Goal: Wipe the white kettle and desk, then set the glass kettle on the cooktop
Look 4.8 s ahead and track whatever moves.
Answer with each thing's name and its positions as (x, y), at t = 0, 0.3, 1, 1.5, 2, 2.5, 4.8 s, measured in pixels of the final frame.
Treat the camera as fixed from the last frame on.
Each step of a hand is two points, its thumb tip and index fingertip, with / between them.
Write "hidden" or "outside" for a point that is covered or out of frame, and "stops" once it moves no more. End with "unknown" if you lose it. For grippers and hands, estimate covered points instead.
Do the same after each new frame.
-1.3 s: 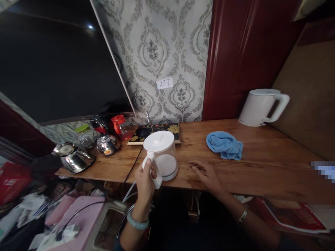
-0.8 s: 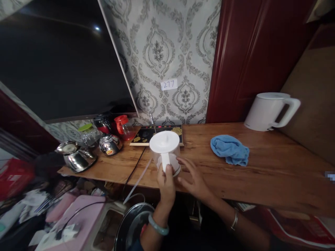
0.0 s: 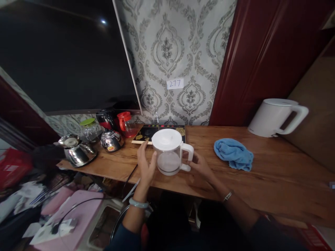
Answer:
glass kettle with white handle: (169, 157) (170, 157) (170, 158) (169, 158) (167, 153) stops
round white kettle lid: (167, 139) (169, 137) (173, 137) (168, 132) (121, 150) (119, 158) (118, 154)
left hand: (155, 151)/(149, 141) (176, 148)/(175, 134) (170, 140)/(173, 135) (162, 134)/(165, 129) (119, 149)/(119, 147) (119, 156)/(119, 156) unknown
right hand: (185, 161)/(182, 154) (183, 157)/(183, 154) (183, 157)/(183, 153) (184, 157)/(184, 156) (184, 154)/(185, 152) (183, 150)/(183, 148) (186, 158)/(182, 156)

